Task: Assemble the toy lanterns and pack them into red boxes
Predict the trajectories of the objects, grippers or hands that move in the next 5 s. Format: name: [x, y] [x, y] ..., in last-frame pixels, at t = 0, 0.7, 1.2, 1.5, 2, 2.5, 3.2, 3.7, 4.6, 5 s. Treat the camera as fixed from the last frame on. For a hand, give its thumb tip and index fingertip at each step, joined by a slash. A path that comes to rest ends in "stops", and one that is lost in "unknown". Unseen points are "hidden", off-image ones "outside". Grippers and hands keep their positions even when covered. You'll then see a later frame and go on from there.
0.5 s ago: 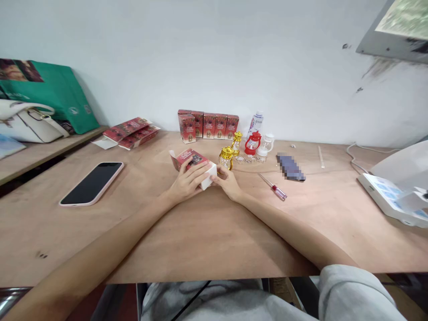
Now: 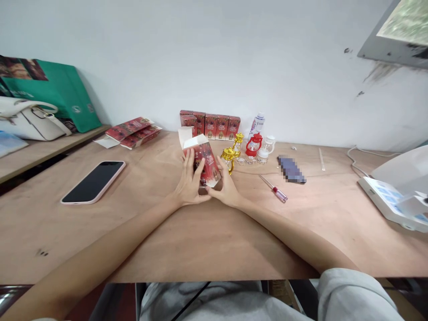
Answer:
red cardboard lantern box: [204, 163] [203, 165] [208, 168] [213, 171] stops
gold toy lantern: [229, 159] [229, 159] [229, 159] [240, 153] [224, 135] [214, 141] [214, 152] [213, 158] hidden hidden
left hand: [212, 190]/[205, 158] [207, 177]/[183, 149] [208, 177]/[192, 149] [211, 181]/[205, 165] [211, 182]/[205, 166] [212, 183]/[205, 166] [212, 182]/[206, 166] [212, 182]/[200, 153] [211, 183]/[205, 154] [211, 183]/[205, 154]
right hand: [205, 189]/[216, 157] [206, 186]/[216, 164] [221, 166]/[236, 156] [239, 152]/[243, 148] [229, 126]/[219, 132] [210, 153]/[214, 135] [212, 161]/[212, 144] [214, 163]/[217, 158] [212, 154]/[207, 139] [220, 165]/[209, 157]

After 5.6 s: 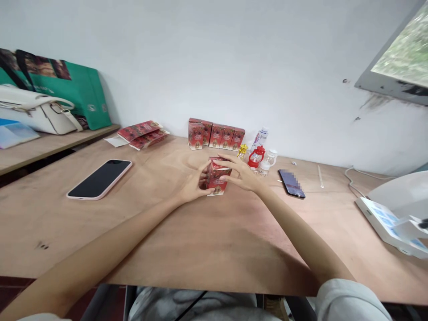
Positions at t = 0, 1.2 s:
left hand: [215, 190]/[209, 160] [216, 188]/[212, 170]
right hand: [221, 177]/[214, 162] [231, 164]/[232, 165]

